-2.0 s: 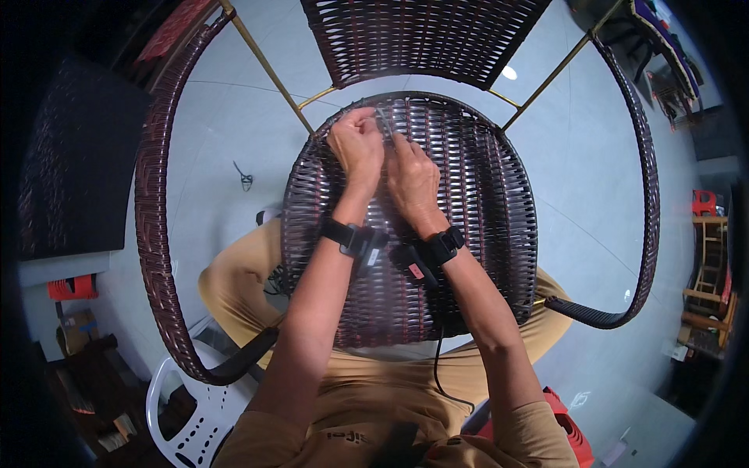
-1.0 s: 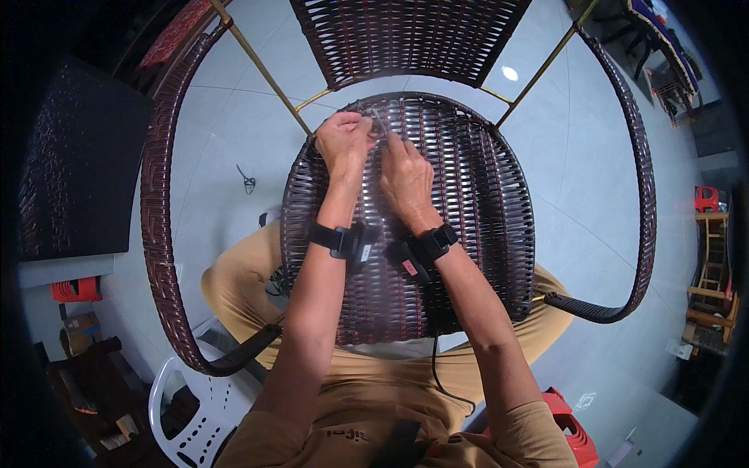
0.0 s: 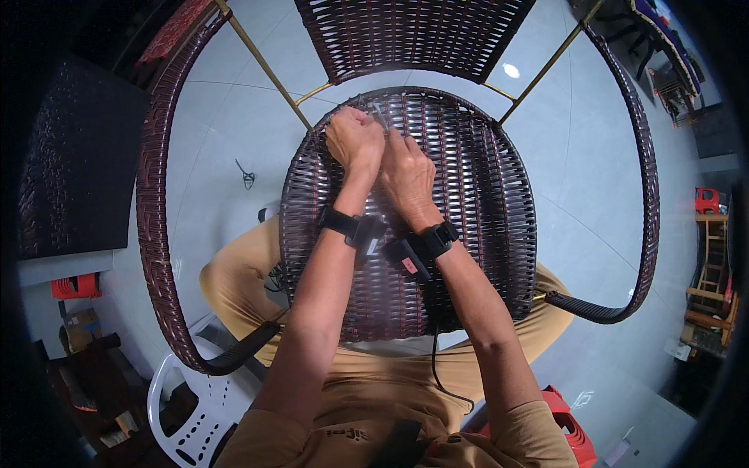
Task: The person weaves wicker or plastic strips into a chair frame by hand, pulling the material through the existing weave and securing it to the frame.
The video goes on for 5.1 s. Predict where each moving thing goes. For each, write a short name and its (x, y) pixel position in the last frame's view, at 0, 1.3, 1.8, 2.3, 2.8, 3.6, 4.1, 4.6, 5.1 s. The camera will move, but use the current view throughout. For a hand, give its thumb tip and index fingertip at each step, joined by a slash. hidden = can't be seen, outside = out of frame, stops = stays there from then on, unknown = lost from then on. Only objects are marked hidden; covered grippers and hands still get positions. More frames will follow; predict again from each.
dark plastic wicker strip: (372, 113) (370, 105) (372, 104) (373, 107) (373, 113) (374, 111) (369, 105) (366, 97) hidden
left hand: (365, 120)/(364, 120) (367, 105)/(362, 104) (366, 104)/(363, 102) (364, 106)/(364, 106) (367, 114)/(362, 110) (372, 113)/(365, 106) (371, 113)/(366, 103) (362, 96)/(363, 93) (365, 97)/(364, 96)
right hand: (390, 153)/(394, 129) (390, 149)/(394, 130) (401, 145)/(401, 132) (413, 129)/(410, 121) (414, 140)/(412, 138) (395, 151)/(398, 134) (400, 153)/(398, 125) (398, 148)/(395, 123) (393, 149)/(395, 125)

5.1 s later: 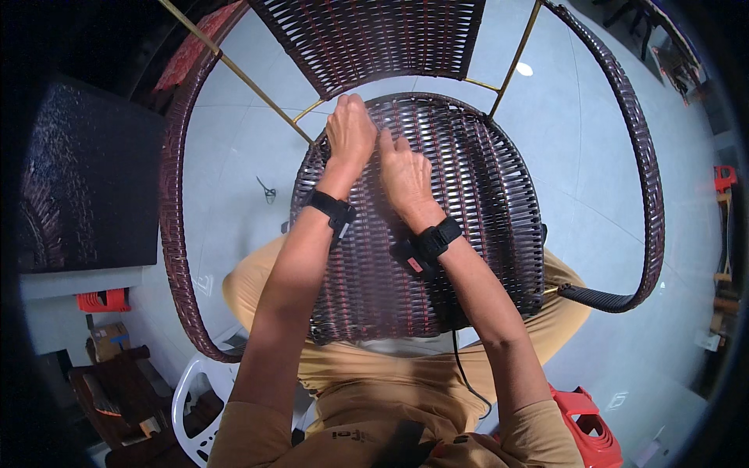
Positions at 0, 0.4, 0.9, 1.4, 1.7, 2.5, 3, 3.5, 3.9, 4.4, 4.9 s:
thin metal weaving tool: (378, 128) (379, 126) (418, 145) (435, 142) (446, 143) (449, 147) (445, 148) (446, 150) (447, 144) (444, 145) hidden
left hand: (360, 108)/(359, 107) (357, 111)/(359, 105) (355, 107)/(357, 102) (347, 106)/(346, 101) (361, 103)/(357, 106) (362, 82)/(353, 72) (378, 76)/(376, 66) (372, 75)/(360, 59) (358, 118)/(348, 110) (370, 135)/(348, 110) (369, 135)/(350, 110)
right hand: (391, 154)/(390, 131) (396, 155)/(390, 132) (432, 173)/(433, 156) (449, 173)/(450, 153) (457, 172)/(459, 150) (457, 173)/(460, 158) (456, 177)/(459, 159) (459, 177)/(460, 160) (455, 172)/(459, 153) (468, 156)/(461, 121) (373, 103)/(380, 103)

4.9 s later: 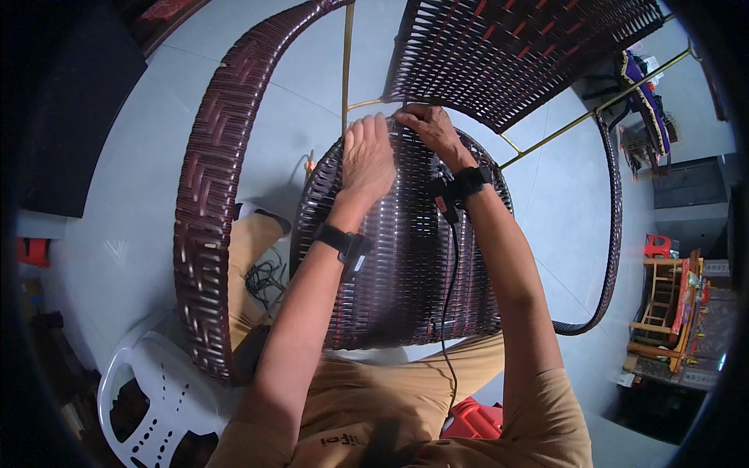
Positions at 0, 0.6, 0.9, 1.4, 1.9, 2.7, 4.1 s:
dark brown wicker chair with gold metal frame: (401, 225) (399, 224) (401, 223) (402, 224) (399, 223) (402, 227) (433, 299)
left hand: (388, 146)/(380, 115) (386, 149)/(376, 115) (386, 151)/(378, 116) (383, 151)/(376, 117) (385, 147)/(376, 115) (387, 147)/(377, 116) (238, 308)/(239, 321)
right hand: (400, 116)/(402, 118) (396, 112)/(395, 111) (399, 114)/(392, 109) (397, 112)/(388, 105) (387, 98)/(387, 96) (400, 108)/(403, 100) (571, 310)/(578, 305)

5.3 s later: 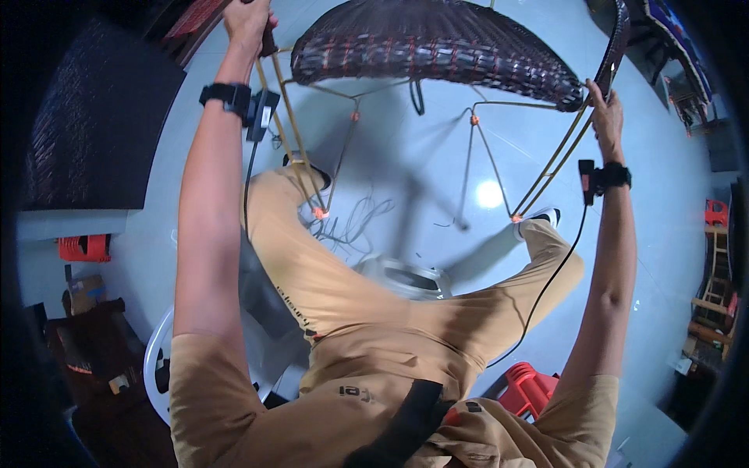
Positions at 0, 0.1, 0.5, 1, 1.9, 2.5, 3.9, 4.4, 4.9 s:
dark brown wicker chair with gold metal frame: (431, 56) (433, 65) (409, 100) (417, 95) (412, 87) (405, 89) (477, 92) (484, 101) (463, 94)
thin metal weaving tool: hidden hidden hidden hidden (534, 198) (602, 226) (583, 453) (582, 457) hidden
left hand: outside (277, 2)/(266, 16) (241, 50)/(237, 62) (259, 23)/(249, 32) (364, 163)/(369, 165) (203, 207)/(206, 210) (577, 84)/(565, 44) (574, 93)/(560, 55) (543, 163)/(540, 164)
right hand: (590, 82)/(595, 95) (590, 98)/(595, 109) (543, 190)/(550, 189) (529, 193)/(534, 192) (519, 190)/(528, 194) (577, 233)/(580, 225) (577, 452)/(580, 454) (578, 457)/(580, 462) (624, 356)/(627, 351)

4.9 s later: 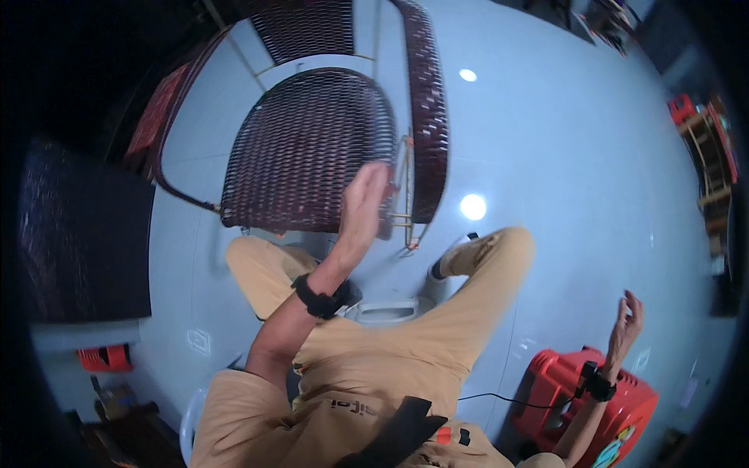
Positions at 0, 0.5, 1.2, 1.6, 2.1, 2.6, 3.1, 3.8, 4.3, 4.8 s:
dark brown wicker chair with gold metal frame: (318, 146) (316, 159) (323, 148) (314, 127) (301, 115) (297, 104) (283, 101) (279, 126) (247, 98) (246, 102)
dark plastic wicker strip: hidden hidden hidden hidden hidden hidden hidden (334, 105) (358, 99) (336, 112)
left hand: (382, 169)/(393, 170) (298, 228)/(310, 234) (322, 191)/(317, 187) (268, 150)/(265, 151) (274, 218)/(248, 165) (257, 199)/(249, 194) (195, 185)/(191, 179) (148, 176)/(150, 170) (168, 164)/(115, 151) (159, 149)/(167, 164)
right hand: (625, 301)/(628, 294) (449, 52)/(439, 72) (433, 51)/(422, 56) (343, 65)/(332, 80) (454, 44)/(468, 35) outside outside (374, 171)/(390, 153) (358, 88)/(370, 91) (338, 117)/(337, 121)

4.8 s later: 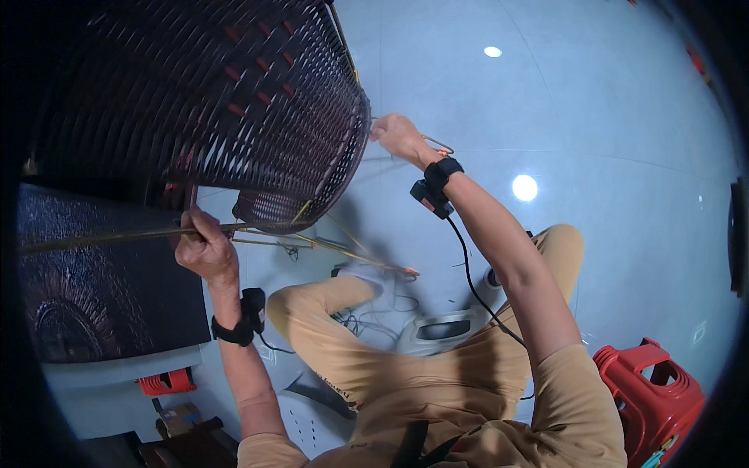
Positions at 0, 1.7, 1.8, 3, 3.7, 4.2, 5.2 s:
dark brown wicker chair with gold metal frame: (275, 146) (238, 185) (234, 184) (241, 172) (251, 174) (239, 177) (236, 184)
dark plastic wicker strip: (373, 126) (369, 164) (365, 164) (372, 171) (376, 173) (370, 180) (366, 181)
left hand: (197, 206)/(209, 215) (171, 238)/(186, 246) (170, 238)/(184, 244) (340, 185)/(334, 170) (350, 175)/(341, 171) (352, 182)/(340, 173) (341, 179)/(333, 179)
right hand: (376, 133)/(376, 136) (386, 168)/(387, 176) (384, 170)/(385, 177) (398, 175)/(394, 174) (383, 166)/(387, 145) (373, 176)/(367, 180) (362, 177)/(356, 179)

